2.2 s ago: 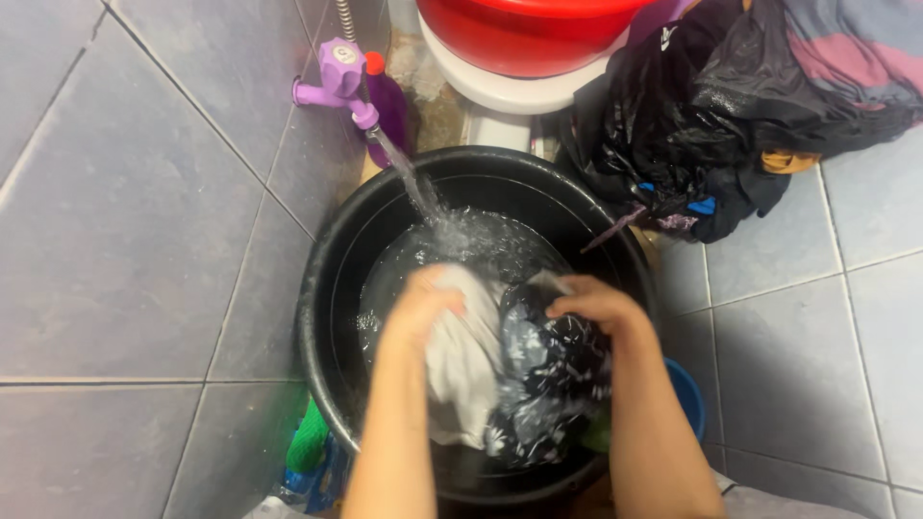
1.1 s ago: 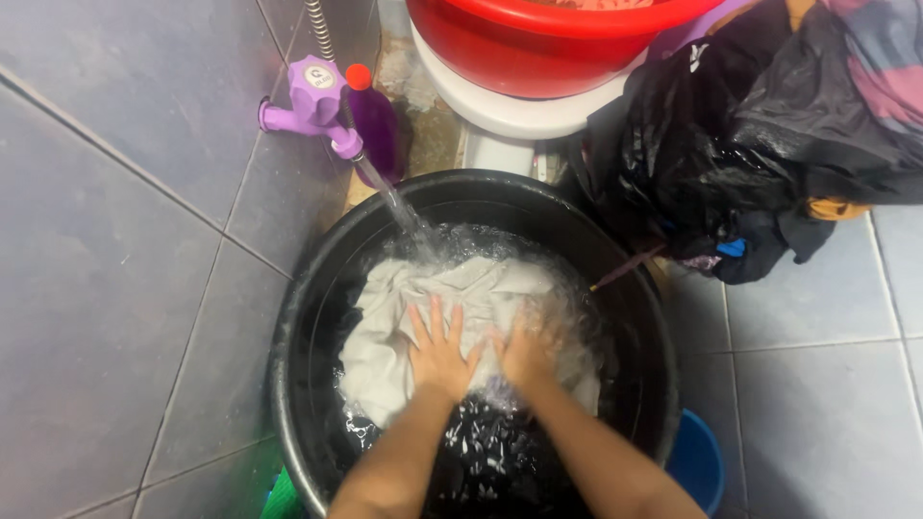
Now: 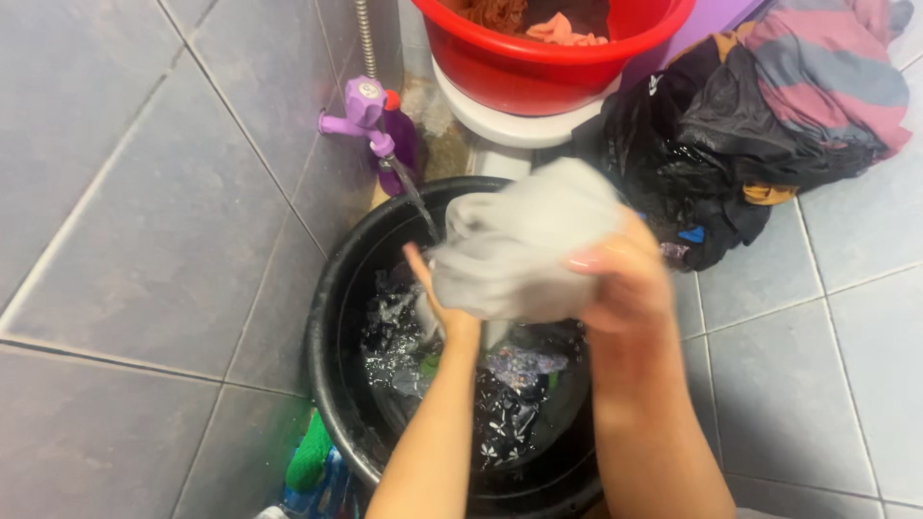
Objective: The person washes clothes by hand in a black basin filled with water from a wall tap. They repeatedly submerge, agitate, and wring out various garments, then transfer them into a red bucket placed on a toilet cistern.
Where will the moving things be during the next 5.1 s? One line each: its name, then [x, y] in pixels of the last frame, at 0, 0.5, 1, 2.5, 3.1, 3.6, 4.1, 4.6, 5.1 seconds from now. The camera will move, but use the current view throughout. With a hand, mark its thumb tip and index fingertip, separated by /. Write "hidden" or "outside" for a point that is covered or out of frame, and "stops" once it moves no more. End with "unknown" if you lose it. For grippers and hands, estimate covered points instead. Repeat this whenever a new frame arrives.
light beige garment: [526, 245] [534, 254] [537, 252] outside hidden hidden hidden hidden hidden
lilac patterned garment with yellow trim: [522, 366] [522, 366] [522, 366] [522, 366] [508, 363] [526, 333] [533, 320] [578, 223] [508, 311]
small green garment: [431, 363] [431, 363] [431, 363] [431, 363] [473, 338] [458, 324] [467, 328] [434, 302] [397, 312]
left hand: [479, 266]/[431, 248] [519, 249]/[476, 201] [442, 220]/[486, 205] [495, 260]/[494, 256] [461, 348]/[436, 348] [420, 320]/[414, 326] [462, 359]/[455, 328] [403, 313]/[421, 313] [444, 308]/[444, 311]
right hand: [591, 255]/[553, 198] [543, 247]/[524, 223] [602, 226]/[592, 185] outside [542, 342]/[524, 352] [535, 313]/[525, 313] [516, 350]/[523, 343] [645, 208]/[622, 215] [513, 387]/[504, 354]

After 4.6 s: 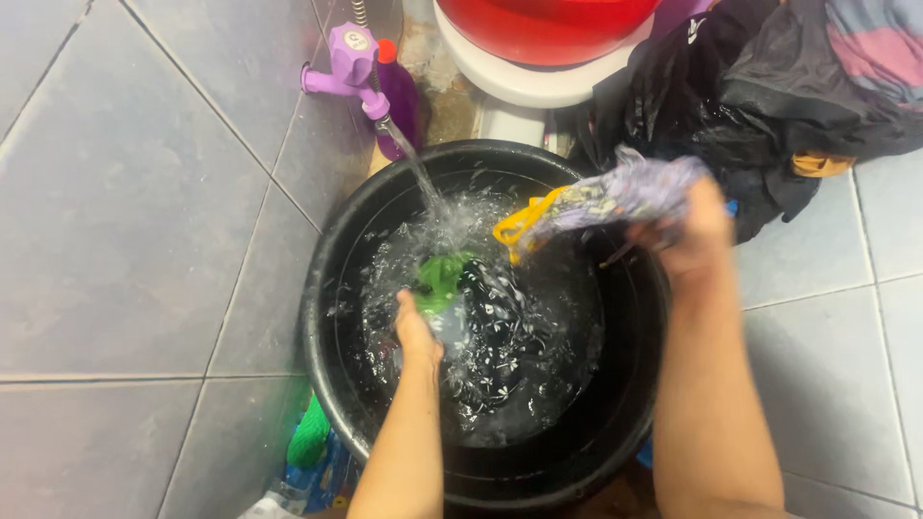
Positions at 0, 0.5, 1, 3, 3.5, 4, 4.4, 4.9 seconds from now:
black garment with white bow print: [493, 346] [493, 346] [493, 346] [493, 346] [493, 346] [502, 338] [492, 340] [506, 315]
lilac patterned garment with yellow trim: [613, 199] [521, 288] [569, 224] [667, 62] hidden hidden hidden hidden
small green garment: [441, 277] [402, 287] [438, 270] [557, 151] hidden hidden hidden hidden
left hand: [409, 288]/[427, 288] [452, 284]/[453, 287] [525, 253]/[511, 229] [462, 210]/[467, 208] [437, 292]/[391, 255] [555, 342]/[542, 319] [457, 306]/[434, 275] [486, 358]/[482, 310]
right hand: [682, 178]/[654, 186] [523, 364]/[514, 331] [616, 210]/[589, 215] [720, 20]/[673, 26] [611, 198]/[580, 217] [562, 305]/[534, 290] [534, 305]/[553, 295] [534, 334]/[542, 318]

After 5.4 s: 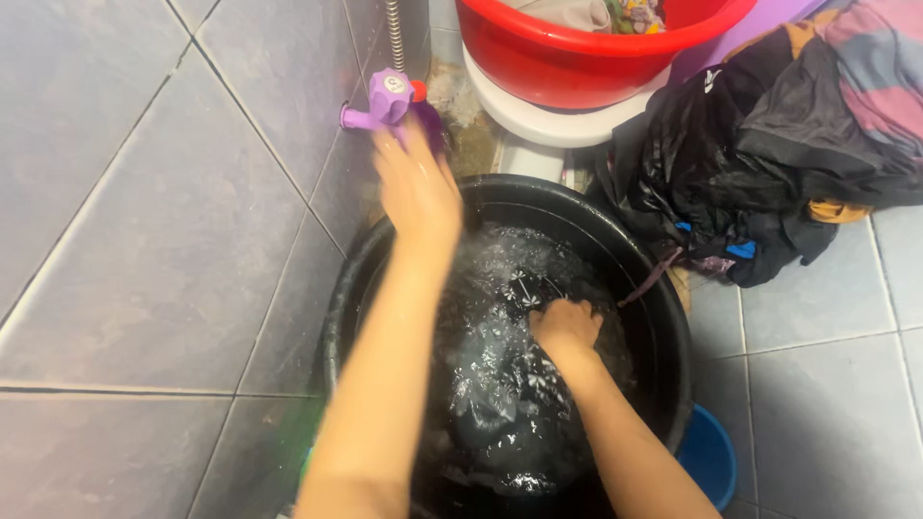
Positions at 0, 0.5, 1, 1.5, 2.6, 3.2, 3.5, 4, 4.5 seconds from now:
black garment with white bow print: [512, 353] [517, 375] [537, 372] [586, 295] [620, 256] [591, 339] [597, 251] [906, 38] [911, 69]
small black garment: [448, 317] [448, 317] [448, 317] [448, 317] [448, 317] [448, 317] [454, 306] [458, 297] [477, 277]
left hand: [448, 171]/[414, 132] [384, 112]/[416, 73] [546, 403]/[460, 324] [540, 291]/[493, 247] [676, 305]/[665, 285] [605, 375]/[601, 369] [511, 236]/[538, 253] [513, 324]/[491, 303] [479, 337]/[436, 296]
right hand: [530, 317]/[550, 323] [493, 320]/[508, 252] [536, 345]/[531, 327] [689, 301]/[674, 243] [637, 258]/[593, 218] [558, 302]/[558, 293] [674, 204]/[674, 187] outside [667, 278]/[646, 294]

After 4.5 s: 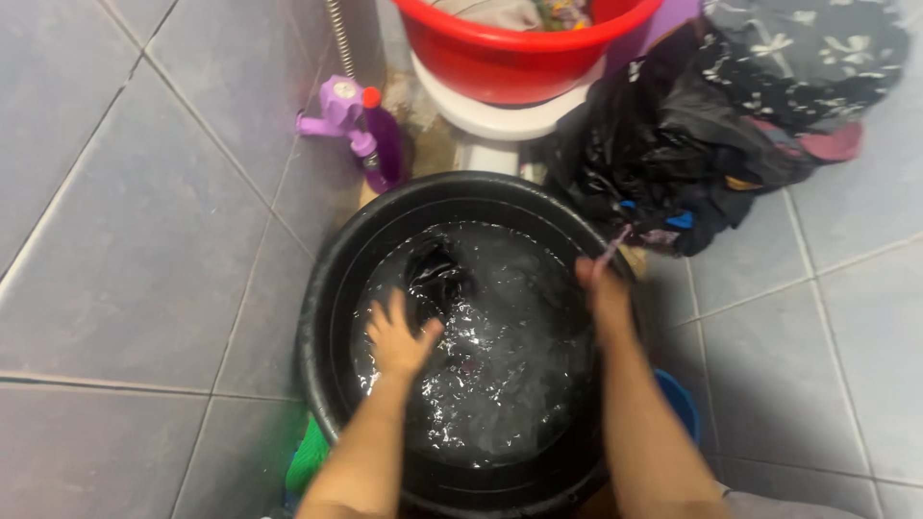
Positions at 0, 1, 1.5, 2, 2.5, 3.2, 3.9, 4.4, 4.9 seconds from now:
small black garment: [436, 277] [431, 299] [501, 330] [526, 285] [485, 284] [554, 99] [525, 6] stops
black plastic basin: [470, 346] [470, 346] [470, 346] [470, 346] [470, 346] [470, 346] [469, 344] [442, 366] [415, 388]
left hand: [441, 334]/[398, 298] [425, 297]/[404, 284] [492, 332]/[496, 308] [560, 319]/[534, 280] [439, 225]/[460, 230] [453, 254]/[452, 242] [338, 356]/[299, 360] [294, 342]/[270, 345] [304, 333]/[248, 299]
right hand: [611, 262]/[595, 280] [584, 289]/[569, 292] [533, 289]/[503, 298] [538, 251]/[506, 247] [517, 248]/[514, 242] [571, 102]/[589, 63] [596, 280]/[637, 272] [597, 312]/[615, 313] [525, 365]/[540, 365]

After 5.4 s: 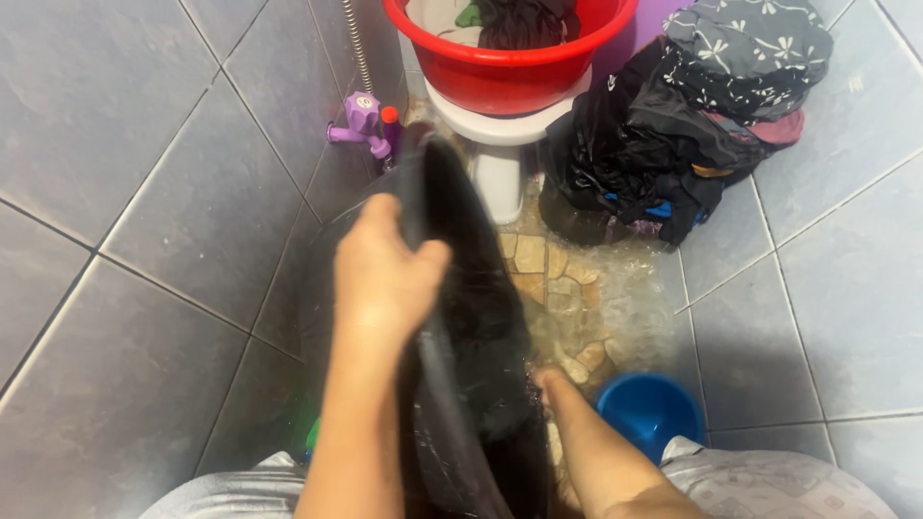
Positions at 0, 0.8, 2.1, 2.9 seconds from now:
black plastic basin: [433, 346] [475, 314] [494, 320] [497, 326]
left hand: [434, 244]/[399, 206] [558, 244]/[526, 227] [361, 313]/[362, 320] [363, 305]/[361, 304]
right hand: [508, 363]/[522, 368] [535, 318]/[546, 326] [349, 113]/[378, 88] [430, 182]/[439, 136]

